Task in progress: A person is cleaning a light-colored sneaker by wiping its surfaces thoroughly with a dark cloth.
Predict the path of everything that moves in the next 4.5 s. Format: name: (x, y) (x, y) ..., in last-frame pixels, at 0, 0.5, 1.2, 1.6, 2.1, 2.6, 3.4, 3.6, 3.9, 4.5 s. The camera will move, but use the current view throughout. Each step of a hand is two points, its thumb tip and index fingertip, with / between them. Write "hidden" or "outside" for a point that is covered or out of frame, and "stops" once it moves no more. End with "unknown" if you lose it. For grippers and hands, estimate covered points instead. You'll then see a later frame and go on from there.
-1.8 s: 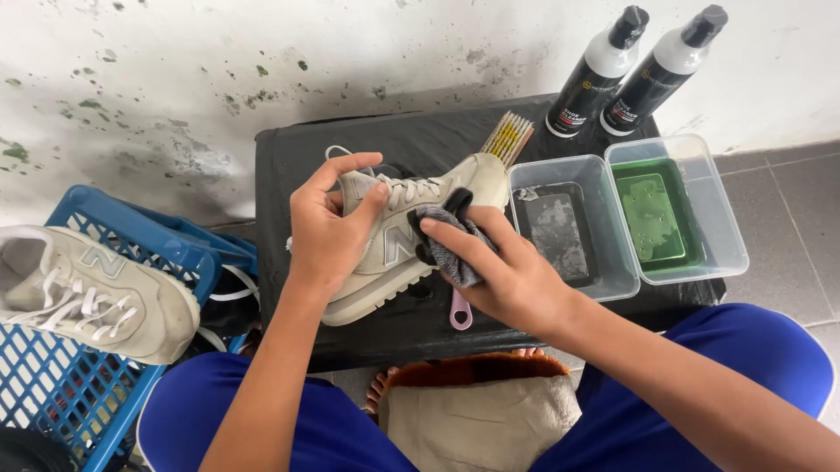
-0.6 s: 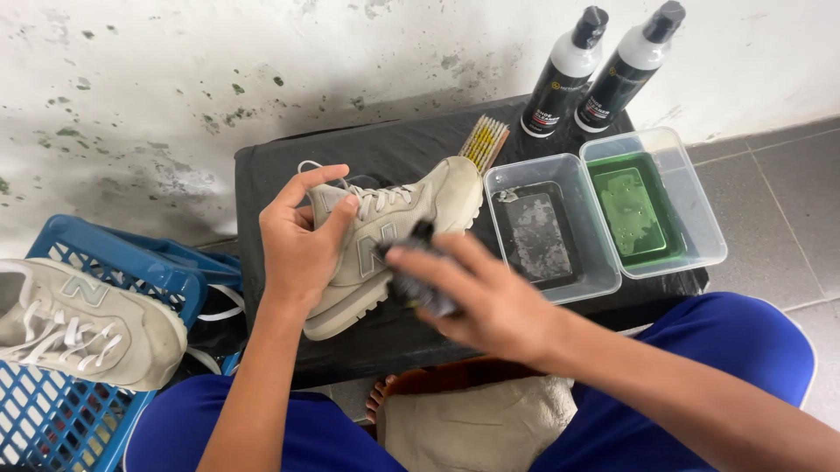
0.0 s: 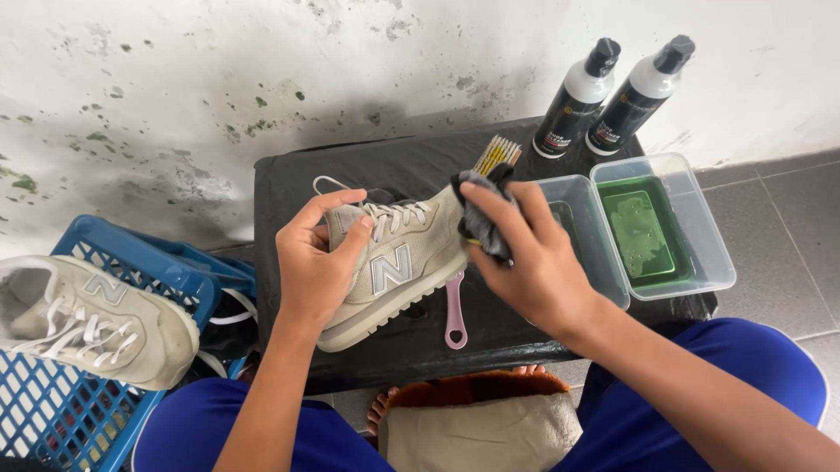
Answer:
beige New Balance sneaker: (395, 258) (397, 260) (408, 266) (410, 268) (424, 267) (413, 266) (413, 264) (412, 264) (403, 268) (404, 267)
gray and black cloth with yellow trim: (486, 214) (519, 193) (491, 230) (485, 229) (529, 179) (525, 189) (467, 268) (505, 223) (460, 273) (496, 218)
left hand: (369, 217)/(369, 200) (373, 225)/(375, 211) (387, 246)/(388, 234) (387, 262)/(374, 219) (389, 292)/(387, 255) (378, 296)/(383, 266) (375, 287)/(378, 255) (382, 293)/(378, 248) (369, 295)/(371, 247) (364, 288)/(378, 252)
right hand: (472, 239)/(469, 191) (502, 220)/(515, 148) (470, 256)/(474, 193) (473, 257)/(467, 200) (505, 204)/(520, 135) (509, 220)/(513, 141) (456, 294)/(445, 239) (494, 247)/(492, 184) (451, 291)/(449, 236) (487, 238)/(496, 177)

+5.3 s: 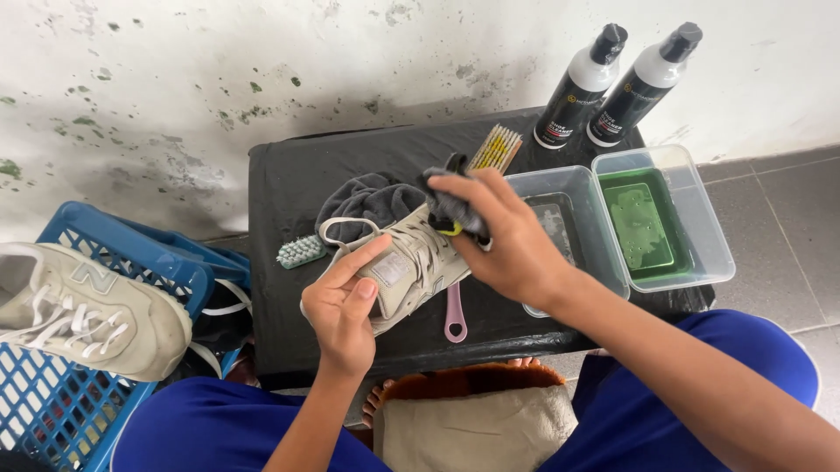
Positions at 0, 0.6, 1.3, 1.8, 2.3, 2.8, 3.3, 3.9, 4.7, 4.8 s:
gray and black cloth with yellow trim: (455, 203) (506, 152) (460, 211) (490, 209) (565, 152) (534, 186) (481, 268) (517, 215) (451, 323) (452, 324)
left hand: (372, 287)/(385, 245) (371, 290)/(382, 244) (375, 289)/(385, 245) (399, 275)/(382, 239) (409, 275)/(358, 229) (358, 254)/(345, 222) (352, 247)/(334, 210) (363, 249)/(345, 212) (349, 238)/(330, 202) (348, 237)/(330, 202)
right hand: (454, 237)/(429, 181) (499, 175)/(497, 119) (454, 236)/(435, 185) (490, 235)/(469, 180) (541, 170)/(561, 113) (538, 204)/(525, 170) (465, 285)/(460, 270) (522, 227)/(514, 196) (435, 348)/(424, 347) (440, 353)/(425, 350)

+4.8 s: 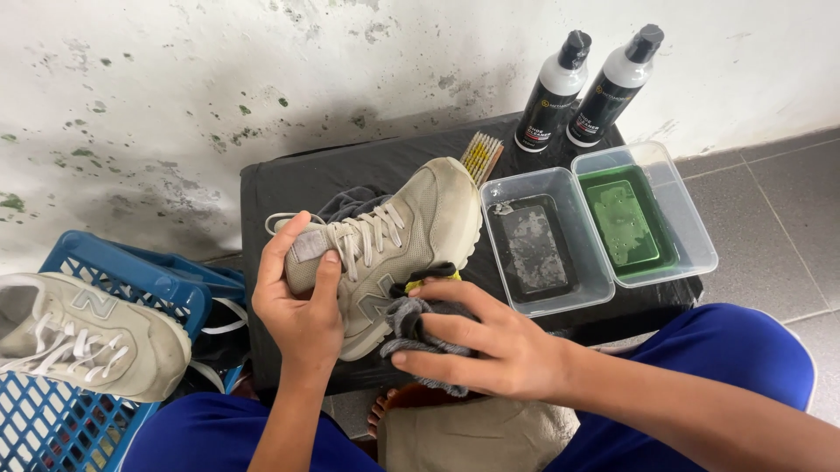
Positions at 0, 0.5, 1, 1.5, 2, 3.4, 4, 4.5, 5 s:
beige New Balance sneaker: (388, 257) (380, 253) (381, 248) (381, 241) (381, 244) (374, 241) (391, 241) (376, 241) (378, 248)
gray and black cloth with yellow trim: (427, 328) (503, 211) (456, 259) (443, 276) (488, 161) (493, 207) (480, 217) (453, 258) (466, 200)
left hand: (327, 250)/(309, 218) (324, 247)/(304, 210) (323, 237)/(302, 205) (319, 235)/(293, 204) (328, 235)/(304, 203) (320, 236)/(293, 202) (334, 228)/(306, 197) (321, 229)/(295, 199) (327, 237)/(308, 202)
right hand: (417, 356)/(400, 354) (486, 222)/(503, 177) (449, 285)/(430, 270) (466, 301)/(432, 276) (473, 182)/(485, 129) (470, 230)/(483, 171) (474, 245)/(466, 188) (470, 284)/(439, 238) (471, 223)/(456, 178)

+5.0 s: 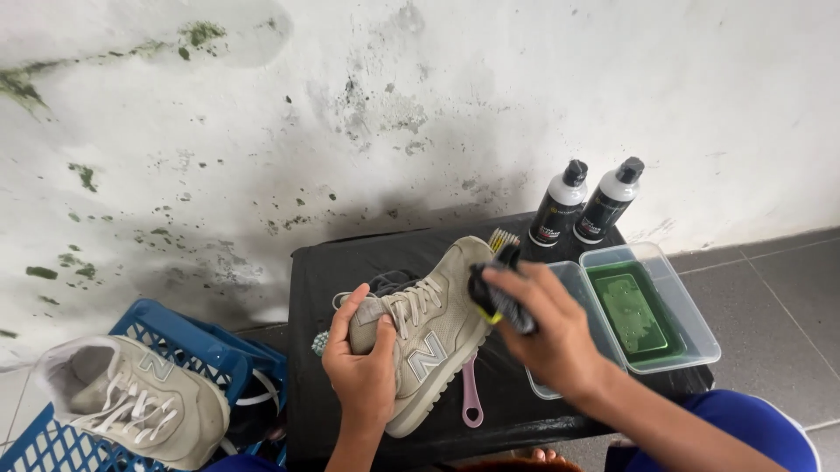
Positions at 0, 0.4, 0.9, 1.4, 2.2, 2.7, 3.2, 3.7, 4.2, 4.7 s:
beige New Balance sneaker: (425, 329) (425, 334) (437, 335) (438, 332) (430, 334) (424, 317) (434, 319) (421, 313) (423, 316) (416, 314)
gray and black cloth with yellow trim: (500, 292) (512, 306) (507, 306) (461, 378) (490, 318) (463, 358) (474, 322) (446, 379) (498, 289) (445, 386)
left hand: (385, 318)/(371, 288) (386, 320)/(370, 288) (397, 322)/(382, 290) (393, 318)/(377, 289) (395, 321)/(379, 287) (382, 306)/(367, 277) (395, 306)/(380, 277) (375, 301)/(358, 275) (385, 310)/(364, 281) (378, 309)/(354, 280)
right hand: (503, 311)/(493, 276) (519, 324)/(504, 289) (499, 315)/(492, 290) (468, 398)/(440, 375) (487, 323)/(474, 304) (464, 377)/(450, 353) (474, 330)/(458, 314) (449, 396)/(431, 375) (487, 302)/(488, 263) (445, 400)/(424, 374)

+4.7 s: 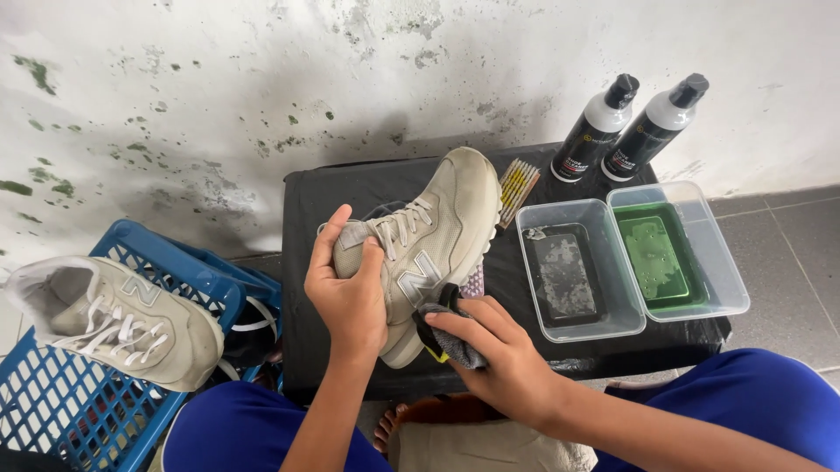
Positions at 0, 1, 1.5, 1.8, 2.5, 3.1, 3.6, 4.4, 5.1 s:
gray and black cloth with yellow trim: (450, 330) (522, 249) (442, 338) (495, 276) (515, 251) (436, 352) (456, 313) (508, 253) (435, 329)
left hand: (377, 244)/(350, 209) (383, 235)/(366, 205) (374, 237)/(359, 206) (373, 226)/(357, 206) (385, 225)/(358, 206) (378, 232)/(351, 212) (377, 231)/(348, 210) (380, 229)/(351, 210) (347, 226)/(337, 210)
right hand: (449, 344)/(428, 318) (499, 273)/(513, 217) (452, 367)/(419, 325) (475, 303)/(479, 248) (496, 279)/(507, 223) (438, 375)/(412, 339) (458, 337)/(440, 298) (493, 277)/(501, 228) (431, 348)/(417, 313)

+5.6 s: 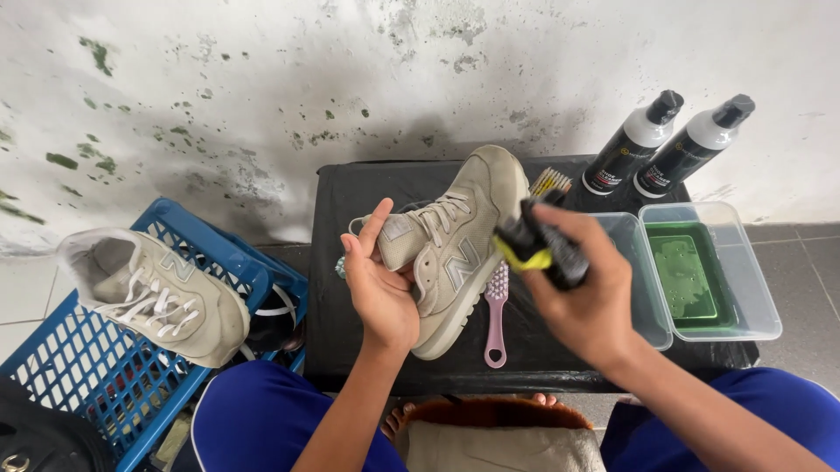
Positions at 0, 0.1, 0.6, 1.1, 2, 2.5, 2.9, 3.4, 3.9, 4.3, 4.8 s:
beige New Balance sneaker: (453, 246) (456, 249) (453, 242) (468, 245) (464, 249) (477, 249) (479, 253) (484, 261) (482, 260) (487, 257) (474, 258)
gray and black cloth with yellow trim: (538, 243) (533, 241) (466, 309) (474, 288) (573, 211) (494, 282) (556, 216) (608, 182) (589, 210) (492, 306) (567, 251)
left hand: (342, 235)/(385, 200) (343, 240)/(390, 201) (326, 252)/(381, 204) (352, 253)/(401, 208) (337, 262)/(392, 209) (353, 265)/(408, 207) (364, 272)/(412, 211) (371, 282)/(412, 216) (384, 285)/(416, 219) (394, 289)/(422, 227) (427, 255)/(413, 220)
right hand: (523, 260)/(538, 213) (515, 255)/(528, 204) (474, 332)/(446, 299) (484, 301)/(456, 287) (569, 226)/(580, 182) (492, 294)/(470, 273) (555, 243)/(544, 198) (606, 201)/(612, 153) (591, 230)/(584, 187) (512, 319)/(478, 307) (575, 282)/(564, 239)

